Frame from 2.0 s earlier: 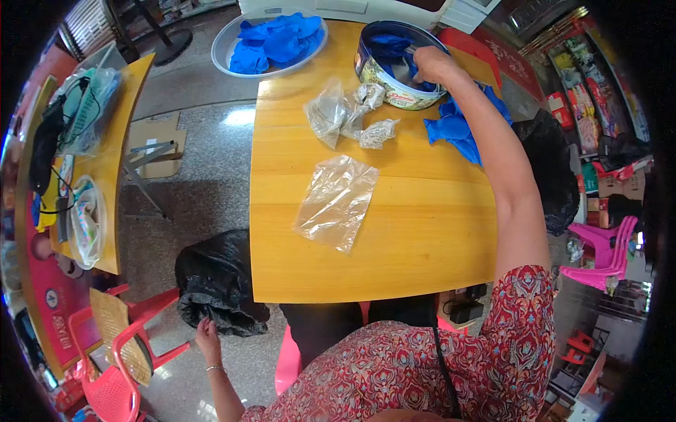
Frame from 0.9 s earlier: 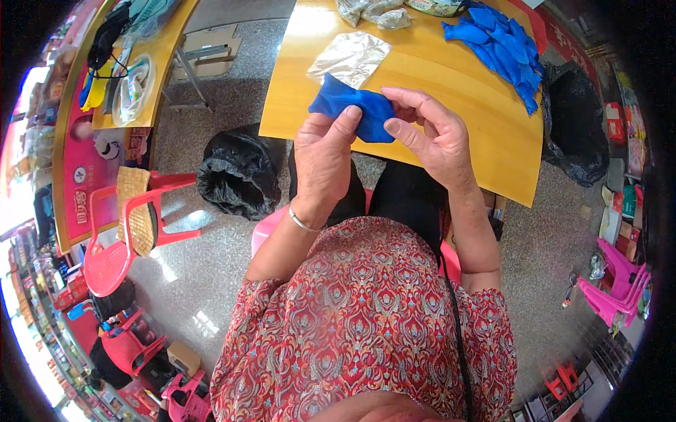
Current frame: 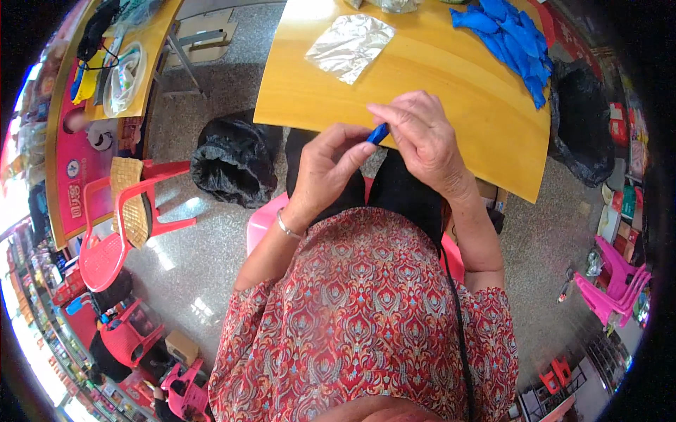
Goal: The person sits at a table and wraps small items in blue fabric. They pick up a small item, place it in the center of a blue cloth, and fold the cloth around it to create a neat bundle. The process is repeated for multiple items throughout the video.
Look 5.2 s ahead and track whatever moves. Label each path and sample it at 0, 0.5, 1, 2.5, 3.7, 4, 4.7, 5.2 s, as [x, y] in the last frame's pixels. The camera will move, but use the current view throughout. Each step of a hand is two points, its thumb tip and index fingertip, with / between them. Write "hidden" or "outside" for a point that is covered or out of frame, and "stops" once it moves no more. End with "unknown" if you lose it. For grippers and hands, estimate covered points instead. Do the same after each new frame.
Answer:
blue fabric pouch: [378, 134] [377, 101] [417, 74] stops
small clear plastic packet of dried herbs: [397, 5] [397, 5] [433, 28] [387, 103] [404, 121] [411, 121] [413, 147] [447, 137]
left hand: [370, 148]/[368, 136] [366, 103]/[364, 105] [412, 81]/[389, 54] [357, 93]/[369, 82] [397, 126]/[396, 102] [383, 116]/[391, 101] [396, 134]/[405, 125] [419, 104]/[417, 94]
right hand: [392, 129]/[375, 108] [412, 10]/outside [440, 20]/[434, 16] [423, 111]/[421, 91] [431, 101]/[429, 89] [441, 111]/[438, 101] [413, 156]/[415, 124] [444, 138]/[445, 120]

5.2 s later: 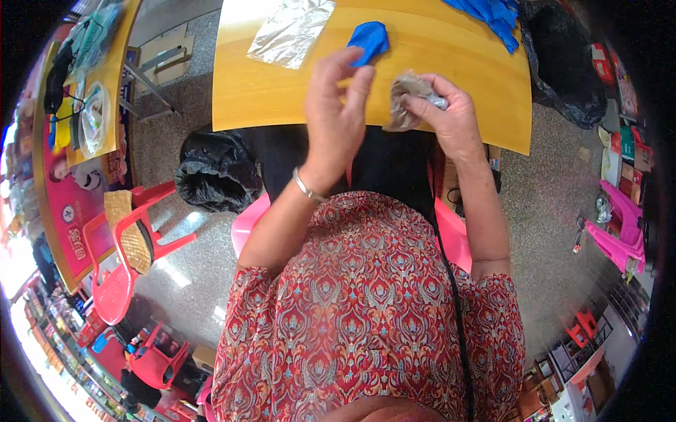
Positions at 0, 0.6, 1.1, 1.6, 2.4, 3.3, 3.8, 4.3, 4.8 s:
blue fabric pouch: [369, 41] [364, 33] [364, 32] [384, 49] [386, 80] [397, 65] [392, 69] [395, 72] [381, 64]
small clear plastic packet of dried herbs: [411, 100] [409, 84] [410, 79] [400, 96] [411, 100] [416, 107] [417, 108] [418, 99] [406, 97]
left hand: [368, 72]/[364, 61] [359, 45]/[351, 44] [362, 43]/[354, 46] [378, 69]/[376, 65] [391, 103]/[385, 101] [386, 83]/[383, 75] [388, 96]/[383, 87] [399, 103]/[392, 97] [383, 90]/[380, 92]
right hand: [407, 102]/[405, 82] [407, 81]/[404, 66] [409, 77]/[405, 62] [395, 90]/[389, 68] [400, 91]/[404, 83] [405, 97]/[408, 81] [405, 92]/[409, 79] [406, 79]/[409, 68] [406, 107]/[399, 64]

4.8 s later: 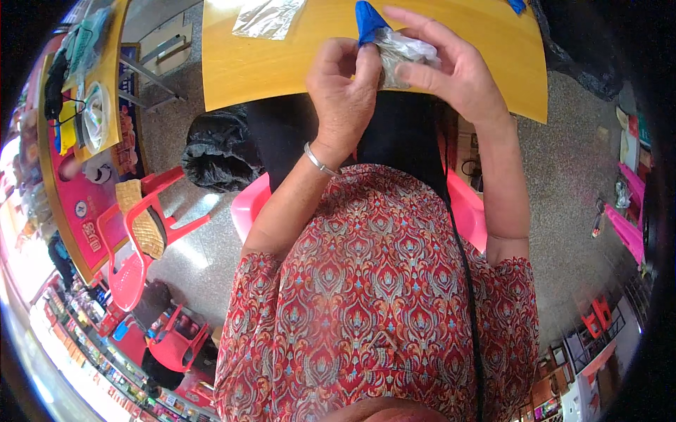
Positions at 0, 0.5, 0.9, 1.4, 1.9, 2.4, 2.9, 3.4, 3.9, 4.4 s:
blue fabric pouch: [369, 22] [371, 36] [370, 37] [341, 44] [358, 56] [345, 59] [342, 62] [331, 62] [326, 56] [333, 62]
small clear plastic packet of dried herbs: [401, 55] [410, 57] [417, 62] [386, 73] [390, 84] [392, 77] [380, 97] [365, 102] [355, 100] [371, 94]
left hand: [375, 49]/[372, 52] [381, 73]/[377, 71] [389, 74]/[362, 46] [355, 72]/[351, 59] [367, 86]/[364, 74] [370, 85]/[356, 80] [348, 88]/[337, 76] [341, 93]/[331, 81] [327, 84]/[324, 71] [334, 93]/[327, 80]
right hand: [401, 64]/[389, 20] [391, 56]/[390, 31] [396, 61]/[400, 45] [383, 90]/[374, 59] [384, 104]/[371, 64] [393, 103]/[379, 70] [375, 108]/[360, 72] [372, 127]/[354, 81] [361, 113]/[342, 81] [365, 101]/[363, 77]

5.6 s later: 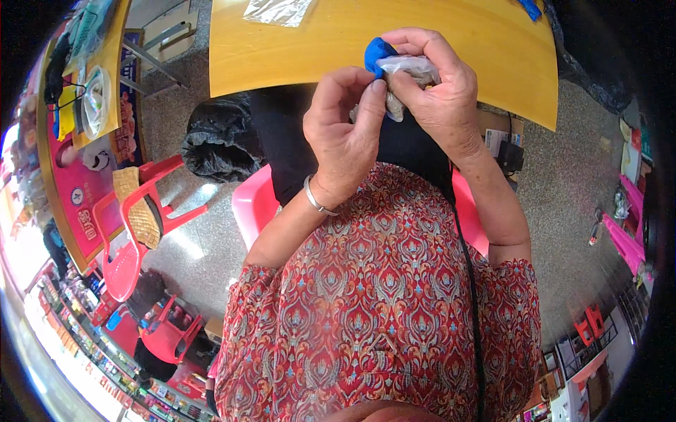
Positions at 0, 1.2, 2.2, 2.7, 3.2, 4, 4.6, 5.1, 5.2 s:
blue fabric pouch: [378, 55] [353, 99] [351, 73] [333, 69] [337, 77] [344, 75] [354, 74] [360, 55] [361, 48]
small clear plastic packet of dried herbs: [405, 78] [368, 103] [392, 79] [380, 89] [381, 87] [384, 74] [390, 74] [391, 69] [390, 65]
left hand: [377, 84]/[368, 74] [337, 78]/[367, 77] [340, 85]/[346, 65] [325, 63]/[335, 53] [302, 68]/[333, 58] [342, 77]/[357, 63] [361, 94]/[365, 69] [365, 87]/[351, 76] [365, 83]/[353, 73]
right hand: [390, 68]/[390, 39] [386, 119]/[373, 90] [383, 80]/[375, 55] [370, 88]/[360, 71] [373, 108]/[363, 80] [379, 99]/[362, 70] [378, 84]/[375, 59] [370, 76]/[380, 65] [368, 75]/[377, 63]

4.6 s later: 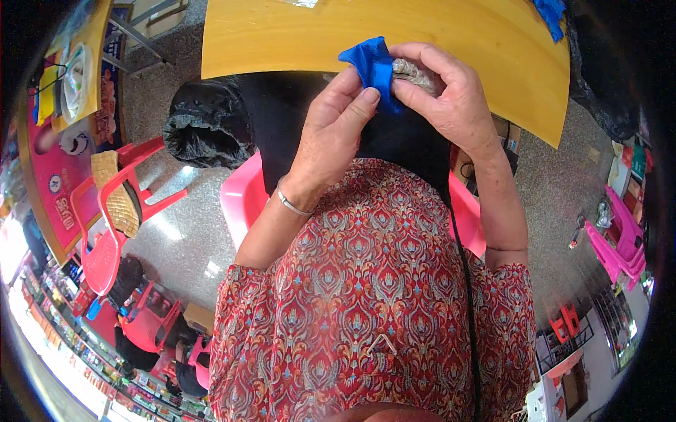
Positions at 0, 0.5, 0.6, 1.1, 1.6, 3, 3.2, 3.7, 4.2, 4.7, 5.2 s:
blue fabric pouch: [373, 68] [381, 48] [382, 40] [368, 39] [385, 56] [371, 64] [367, 67] [371, 77] [365, 63] [345, 55] [362, 64]
small clear plastic packet of dried herbs: [412, 74] [410, 67] [409, 63] [400, 83] [420, 66] [413, 69] [404, 93] [399, 102] [397, 81] [383, 78] [398, 87]
left hand: [379, 91]/[385, 64] [383, 84]/[371, 71] [382, 79]/[372, 67] [373, 72]/[367, 69] [402, 92]/[395, 87] [393, 88]/[395, 65] [375, 86]/[382, 69] [373, 93]/[383, 75] [374, 78]/[386, 69] [360, 67]/[368, 50] [363, 73]/[377, 63]
right hand: [397, 82]/[398, 55] [387, 72]/[398, 60] [384, 69]/[395, 58] [398, 66]/[389, 57] [393, 57]/[402, 50] [394, 76]/[399, 45] [397, 120]/[389, 71] [404, 132]/[388, 92] [370, 128]/[380, 58] [362, 107]/[372, 56] [394, 96]/[385, 56]

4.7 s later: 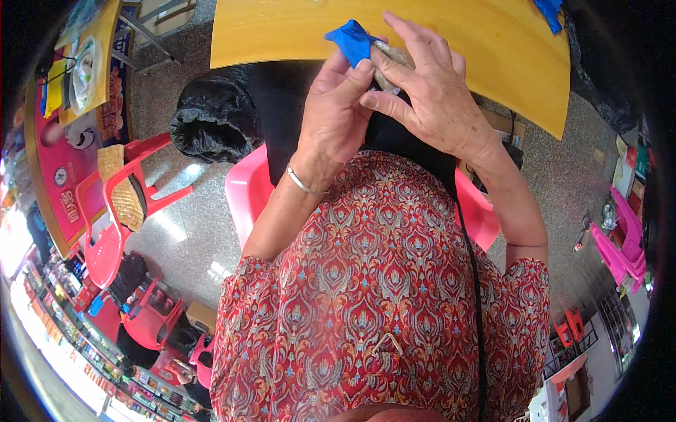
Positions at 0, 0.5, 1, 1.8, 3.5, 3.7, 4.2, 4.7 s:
blue fabric pouch: [352, 43] [368, 52] [385, 93] [347, 59] [344, 61] [342, 52] [361, 56] [366, 63]
small clear plastic packet of dried herbs: [389, 65] [402, 74] [415, 106] [386, 75] [381, 83] [385, 62] [397, 79] [409, 69]
left hand: [365, 54]/[374, 40] [369, 60]/[383, 52] [373, 74]/[393, 72] [351, 70]/[352, 48] [322, 65]/[345, 33] [338, 66]/[347, 31] [379, 80]/[367, 43] [380, 82]/[366, 49]
right hand: [368, 93]/[377, 45] [399, 81]/[390, 44] [390, 85]/[373, 45] [376, 106]/[382, 41] [374, 110]/[366, 76] [376, 92]/[372, 46] [397, 74]/[385, 43] [386, 69]/[375, 41]

